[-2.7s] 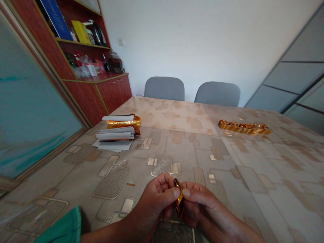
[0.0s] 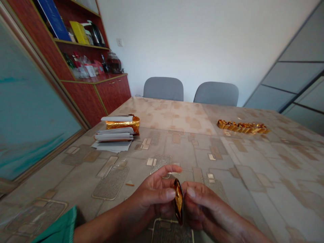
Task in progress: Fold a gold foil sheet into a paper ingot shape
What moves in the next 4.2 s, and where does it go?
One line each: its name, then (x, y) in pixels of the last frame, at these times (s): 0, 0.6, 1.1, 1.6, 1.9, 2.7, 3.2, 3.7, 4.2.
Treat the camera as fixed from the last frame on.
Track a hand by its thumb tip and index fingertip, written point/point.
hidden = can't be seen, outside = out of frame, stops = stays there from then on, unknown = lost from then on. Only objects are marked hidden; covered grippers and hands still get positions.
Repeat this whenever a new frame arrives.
folded gold foil ingot: (178, 200) (180, 203) (179, 201) (181, 193) (178, 196) (181, 196) (181, 192) (181, 180) (209, 155)
left hand: (177, 193)/(182, 173) (181, 199)/(182, 184) (182, 190)/(182, 188) (179, 189)/(182, 179) (180, 193)/(181, 182) (178, 189)/(183, 183) (178, 185)/(182, 179) (177, 181)/(177, 171) (179, 189)/(178, 178)
right hand: (187, 188)/(193, 210) (186, 194)/(193, 215) (185, 192)/(193, 214) (188, 187)/(198, 213) (184, 189)/(180, 203) (181, 188)/(174, 199) (182, 187)/(176, 192) (180, 191)/(174, 172) (207, 159)/(204, 152)

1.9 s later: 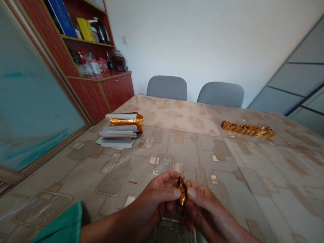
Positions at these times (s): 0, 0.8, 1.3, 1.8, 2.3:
folded gold foil ingot: (182, 196) (185, 196) (184, 192) (184, 180) (213, 156)
left hand: (183, 193)/(184, 182) (181, 189)/(187, 183) (181, 185)/(185, 180) (180, 181)/(180, 170) (182, 189)/(181, 177)
right hand: (188, 190)/(183, 204) (185, 188)/(177, 198) (186, 187)/(179, 192) (183, 191)/(177, 172) (211, 160)/(207, 153)

